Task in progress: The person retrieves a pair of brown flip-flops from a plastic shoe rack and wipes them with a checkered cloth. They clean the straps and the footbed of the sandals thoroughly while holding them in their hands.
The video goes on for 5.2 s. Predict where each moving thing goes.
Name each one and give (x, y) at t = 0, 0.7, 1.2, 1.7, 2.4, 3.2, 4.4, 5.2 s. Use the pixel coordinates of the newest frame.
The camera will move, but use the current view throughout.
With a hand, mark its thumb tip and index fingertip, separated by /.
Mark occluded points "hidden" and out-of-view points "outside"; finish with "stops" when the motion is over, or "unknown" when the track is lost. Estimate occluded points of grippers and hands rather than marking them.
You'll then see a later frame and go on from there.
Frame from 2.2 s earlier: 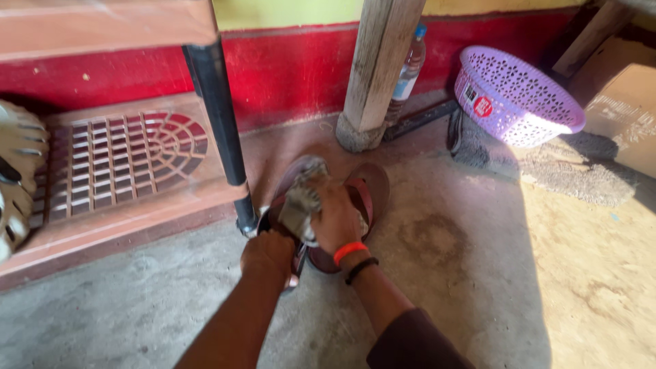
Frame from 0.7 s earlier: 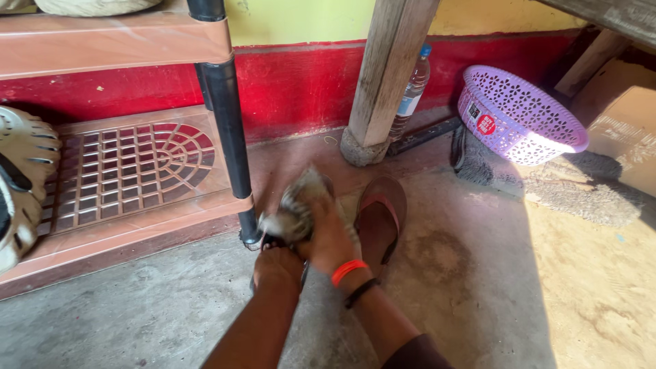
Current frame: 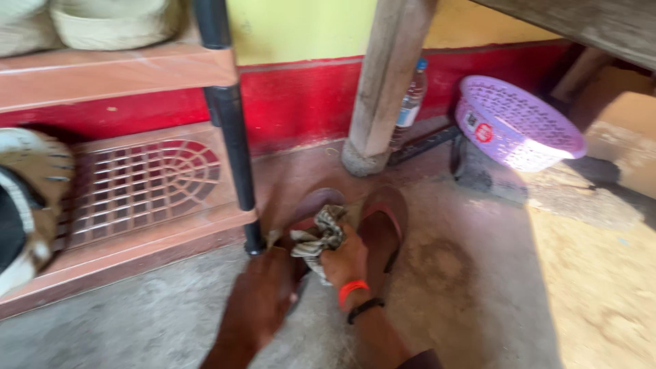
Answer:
brown flip-flop: (297, 241) (314, 191) (293, 203) (298, 204) (298, 202) (300, 206) (298, 206) (294, 204)
checkered cloth: (319, 236) (345, 204) (341, 206) (327, 233) (337, 212) (333, 235) (343, 219) (330, 234)
left hand: (292, 296)/(283, 248) (310, 218)/(303, 190) (306, 187)/(312, 203) (316, 192)/(311, 202) (318, 190)/(311, 199) (320, 195)/(313, 201) (317, 198)/(309, 206) (310, 198)/(306, 197)
right hand: (326, 245)/(331, 222) (347, 220)/(350, 203) (347, 225)/(350, 199) (340, 222)/(339, 210) (341, 208)/(339, 197) (344, 213)/(338, 210) (347, 216)/(344, 201) (345, 223)/(344, 208)

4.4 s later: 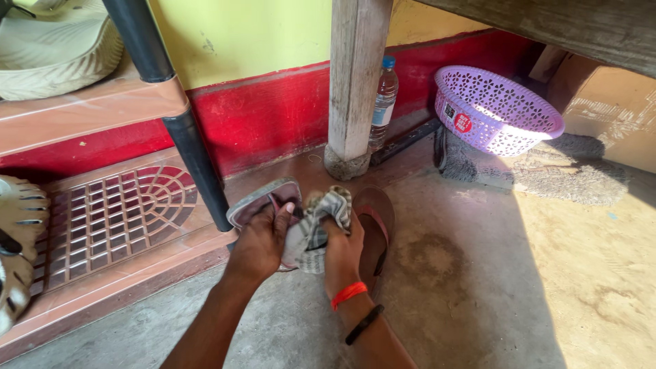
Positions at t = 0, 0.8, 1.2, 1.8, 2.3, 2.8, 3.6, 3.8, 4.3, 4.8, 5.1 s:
brown flip-flop: (272, 218) (266, 217) (253, 209) (261, 211) (255, 216) (293, 213) (286, 241) (288, 243) (285, 274) (288, 283) (285, 281)
checkered cloth: (320, 225) (311, 241) (302, 235) (287, 252) (282, 263) (334, 239) (317, 193) (312, 190) (315, 218) (307, 231) (311, 232)
left hand: (289, 208)/(284, 216) (280, 210)/(279, 208) (267, 212)/(261, 216) (265, 214)/(263, 216) (260, 222)/(257, 224) (281, 226)/(290, 207) (301, 231)/(288, 209) (308, 238)/(296, 225) (307, 253)/(289, 234) (296, 318)/(266, 268) (293, 315)/(270, 292)
right hand: (323, 222)/(320, 206) (325, 229)/(322, 212) (316, 231)/(320, 206) (286, 248)/(280, 234) (292, 257)/(280, 242) (355, 227)/(352, 217) (324, 226)/(316, 203) (325, 227)/(319, 202) (319, 234)/(315, 210) (307, 249)/(305, 224) (312, 255)/(315, 237)

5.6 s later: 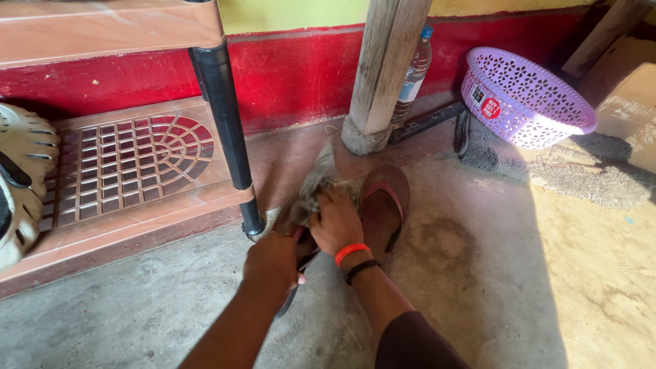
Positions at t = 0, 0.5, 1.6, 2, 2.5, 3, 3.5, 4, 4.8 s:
brown flip-flop: (299, 244) (297, 244) (300, 258) (300, 260) (299, 253) stops
checkered cloth: (316, 192) (314, 195) (290, 208) (285, 220) (301, 218) (307, 218) (308, 225) (308, 219) (309, 213)
right hand: (317, 210)/(319, 188) (318, 214)/(312, 192) (308, 219)/(307, 189) (304, 241)/(299, 213) (319, 225)/(315, 203) (328, 226)/(322, 203) (314, 227)/(316, 210) (305, 236)/(301, 207) (309, 231)/(310, 203)

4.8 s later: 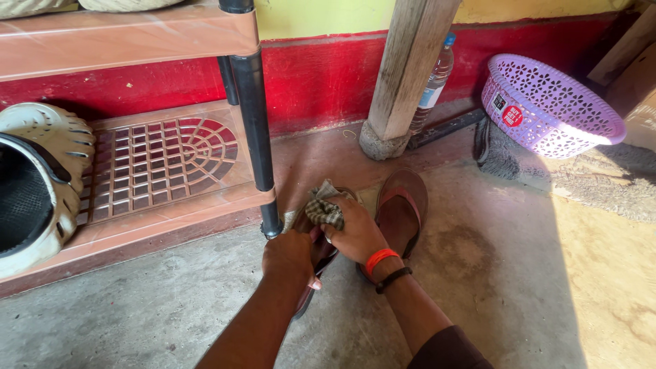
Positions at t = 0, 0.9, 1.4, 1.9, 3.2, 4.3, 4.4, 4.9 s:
brown flip-flop: (318, 249) (304, 249) (305, 251) (308, 244) (304, 242) (308, 251) stops
checkered cloth: (325, 208) (328, 202) (340, 208) (329, 272) (325, 263) (325, 213) (333, 198) (314, 200)
left hand: (317, 290)/(302, 249) (324, 267)/(293, 248) (306, 253)/(293, 242) (307, 263)/(292, 243) (298, 259)/(291, 242) (308, 253)/(294, 240) stops
right hand: (325, 226)/(326, 198) (327, 214)/(334, 198) (346, 204)/(352, 193) (314, 265)/(315, 255) (318, 261)/(318, 251) (329, 213)/(333, 192) (328, 200)/(343, 175) (309, 229)/(313, 193)

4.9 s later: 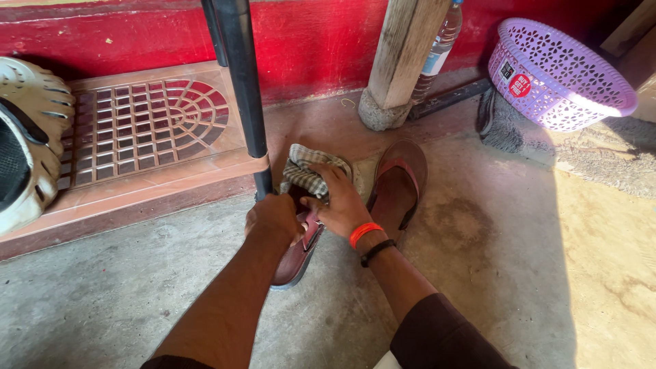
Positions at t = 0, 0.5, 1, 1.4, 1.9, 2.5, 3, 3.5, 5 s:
brown flip-flop: (306, 225) (303, 223) (305, 224) (306, 223) (305, 224) (302, 208) (305, 221) (299, 222) (297, 217)
checkered cloth: (312, 172) (308, 171) (311, 171) (312, 171) (309, 178) (310, 170) (291, 190) (290, 186) (308, 178)
left hand: (302, 230)/(289, 215) (298, 233)/(289, 217) (300, 231)/(289, 214) (302, 232)/(289, 215) (302, 230)/(288, 217) (316, 249)/(302, 227) (295, 276)/(292, 251) (292, 273)/(295, 245) (291, 251)/(310, 214)
right hand: (306, 202)/(310, 165) (305, 203)/(311, 164) (312, 184)/(317, 162) (307, 187)/(335, 151) (309, 190)/(315, 171) (318, 181)/(322, 157) (285, 221)/(268, 198) (303, 206)/(291, 180) (317, 186)/(319, 156)

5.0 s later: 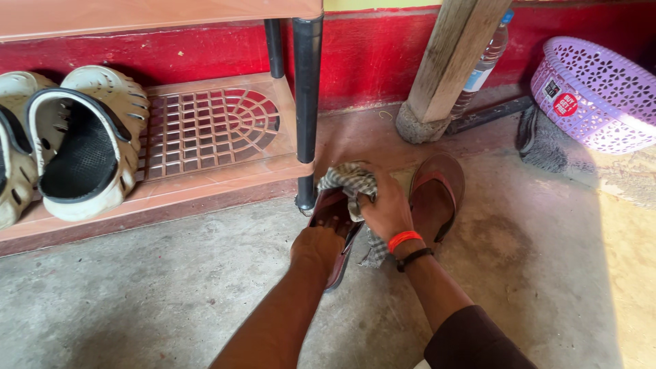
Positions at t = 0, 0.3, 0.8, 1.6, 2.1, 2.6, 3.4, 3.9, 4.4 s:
checkered cloth: (351, 187) (339, 193) (346, 191) (354, 202) (343, 186) (345, 193) (328, 204) (363, 196) (371, 198)
left hand: (327, 256)/(346, 222) (325, 259)/(335, 239) (329, 256)/(332, 249) (326, 257)/(329, 249) (325, 255)/(330, 249) (326, 256)/(328, 251) (326, 257)/(330, 245) (313, 285)/(343, 219) (314, 284)/(345, 219)
right hand: (358, 195)/(363, 166) (338, 210)/(342, 177) (351, 204)/(354, 175) (368, 201)/(372, 186) (353, 209)/(352, 186) (363, 209)/(361, 183) (337, 220)/(328, 199) (380, 206)/(377, 184) (381, 187)/(388, 164)

